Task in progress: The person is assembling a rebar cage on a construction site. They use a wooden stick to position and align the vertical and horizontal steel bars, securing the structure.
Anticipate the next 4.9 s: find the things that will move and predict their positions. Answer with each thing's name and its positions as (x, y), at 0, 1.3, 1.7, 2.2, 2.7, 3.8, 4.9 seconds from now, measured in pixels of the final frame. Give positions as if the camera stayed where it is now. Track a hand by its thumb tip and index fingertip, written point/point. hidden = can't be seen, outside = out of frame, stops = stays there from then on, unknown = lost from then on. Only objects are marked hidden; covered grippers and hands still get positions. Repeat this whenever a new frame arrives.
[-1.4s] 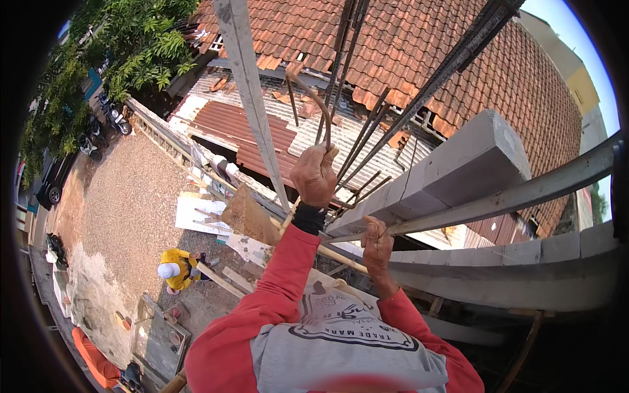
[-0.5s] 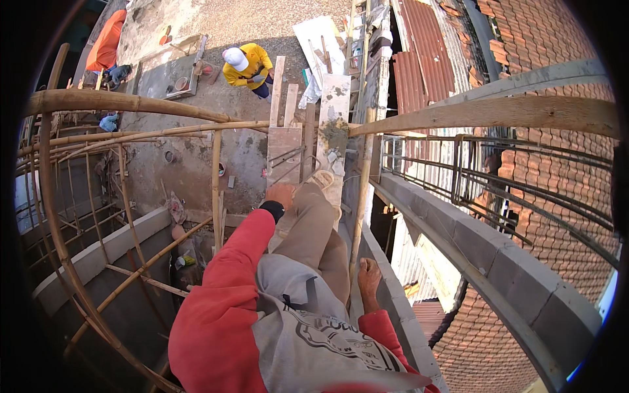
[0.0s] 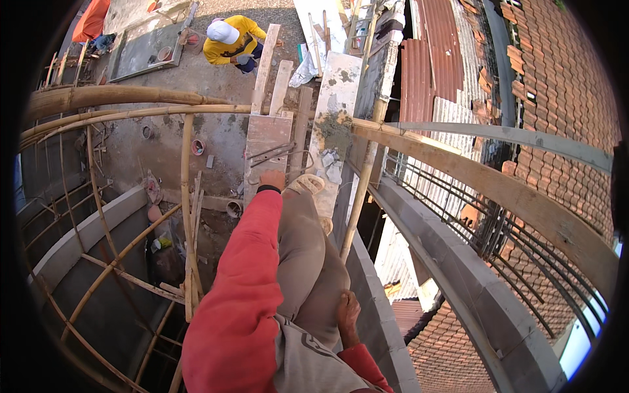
rusty rectangular rebar stirrup: (289, 163) (363, 232) (448, 231) (486, 193) (483, 201) (495, 205) (494, 205)
left hand: (278, 178)/(277, 177) (363, 227)/(363, 231) (445, 222)/(442, 219) (514, 155)/(512, 146) (500, 156)/(498, 159) (528, 180)/(519, 181) (527, 167)/(522, 169)
right hand: (345, 294)/(344, 290) (336, 352)/(335, 348) (358, 336)/(358, 332) (448, 311)/(442, 297) (474, 227)/(463, 225) (482, 233)/(481, 233) (483, 232)/(480, 232)

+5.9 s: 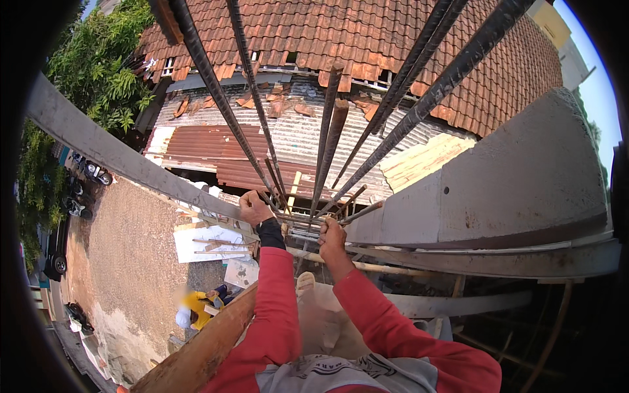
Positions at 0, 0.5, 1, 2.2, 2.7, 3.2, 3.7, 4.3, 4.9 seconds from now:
rusty rectangular rebar stirrup: (300, 217) (312, 223) (315, 221) (314, 223) (316, 219) stops
left hand: (256, 193)/(259, 192) (309, 197)/(313, 185) (304, 187)/(304, 187) (317, 190)/(317, 190) (312, 186)/(313, 185) (310, 184)/(308, 183) (312, 183)/(313, 181) (314, 175)/(314, 171) (317, 184)/(318, 181)

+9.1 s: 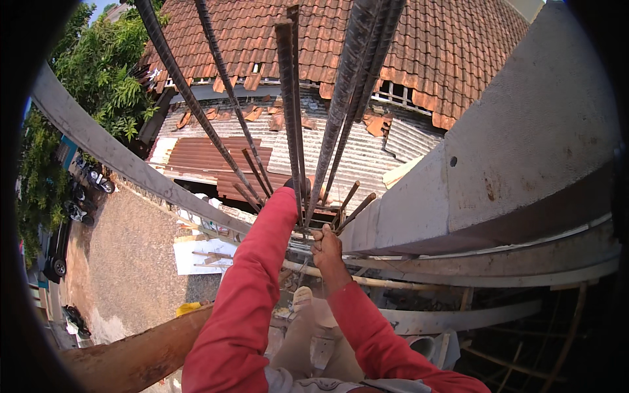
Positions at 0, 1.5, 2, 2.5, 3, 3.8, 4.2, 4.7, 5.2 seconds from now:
rusty rectangular rebar stirrup: (314, 222) (297, 217) (298, 218) (298, 217) (293, 215) (290, 189) (297, 159) (297, 157) (300, 149)
left hand: (314, 185)/(308, 187) (259, 195)/(266, 197) (263, 186)/(268, 194) (255, 185)/(263, 185) (246, 175)/(257, 175) (204, 147)/(238, 139) (225, 108)/(246, 117) (226, 113)/(248, 116) (227, 105)/(242, 108)
right hand: (326, 225)/(320, 231) (326, 223)/(317, 228) (331, 222)/(323, 226) (333, 219)/(324, 223) (334, 218)/(327, 221) (345, 199)/(335, 205) (350, 186)/(341, 195) (348, 186)/(345, 188) (352, 174)/(348, 180)

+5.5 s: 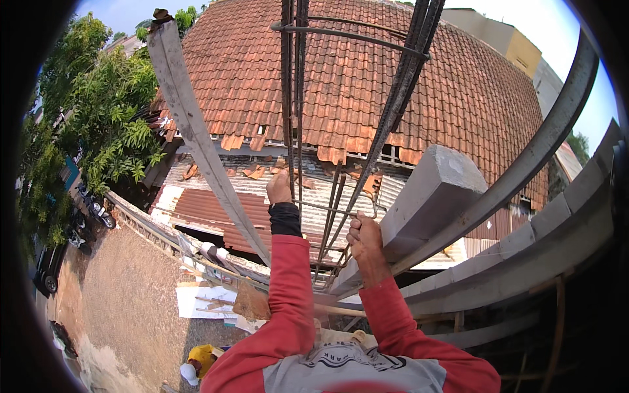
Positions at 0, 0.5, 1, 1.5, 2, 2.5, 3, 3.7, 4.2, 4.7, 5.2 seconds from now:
rusty rectangular rebar stirrup: (331, 198) (332, 197) (327, 195) (333, 193) (334, 195) (334, 191) (332, 191) (336, 183) (337, 184) (337, 176) (337, 172)
left hand: (282, 171)/(290, 169) (284, 171)/(289, 169) (272, 176)/(275, 168) (353, 117)/(366, 131) (374, 124)/(378, 137) (377, 126)/(377, 140) (276, 188)/(283, 188) (285, 173)/(295, 170) (283, 171)/(294, 167) (280, 166)/(291, 164) (282, 159)/(291, 156)
right hand: (360, 212)/(356, 215) (362, 208)/(355, 214) (369, 207)/(361, 210) (368, 202)/(364, 199) (375, 205)/(373, 195) (373, 201)/(373, 188) (369, 201)/(370, 192) (375, 196)/(373, 190) (375, 198)/(374, 191) (379, 185)/(376, 182) (378, 184)/(377, 184)

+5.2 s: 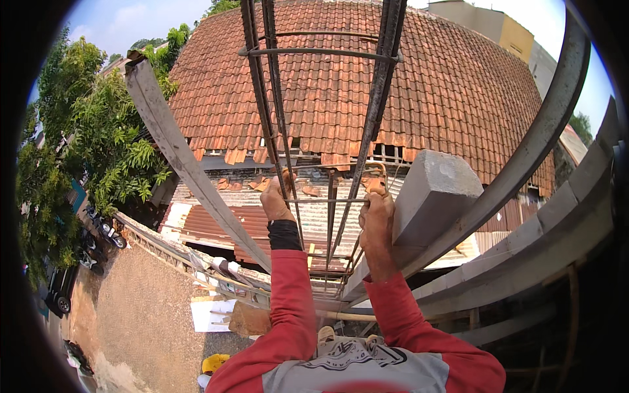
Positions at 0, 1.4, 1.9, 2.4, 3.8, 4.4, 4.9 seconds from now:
thin tie wire: hidden hidden (399, 239) (509, 227) (422, 289) (388, 296) (367, 272)
left hand: (274, 176)/(283, 172) (272, 168)/(279, 161) (271, 178)/(286, 177) (266, 191)/(269, 187) (359, 289)/(349, 281) (356, 261)/(332, 249) (343, 266)/(332, 250)
right hand: (371, 193)/(371, 193) (376, 201)/(369, 201) (391, 264)/(378, 253) (497, 300)/(479, 294) (410, 325)/(404, 327) (381, 325)/(377, 323) (374, 299)/(369, 296)

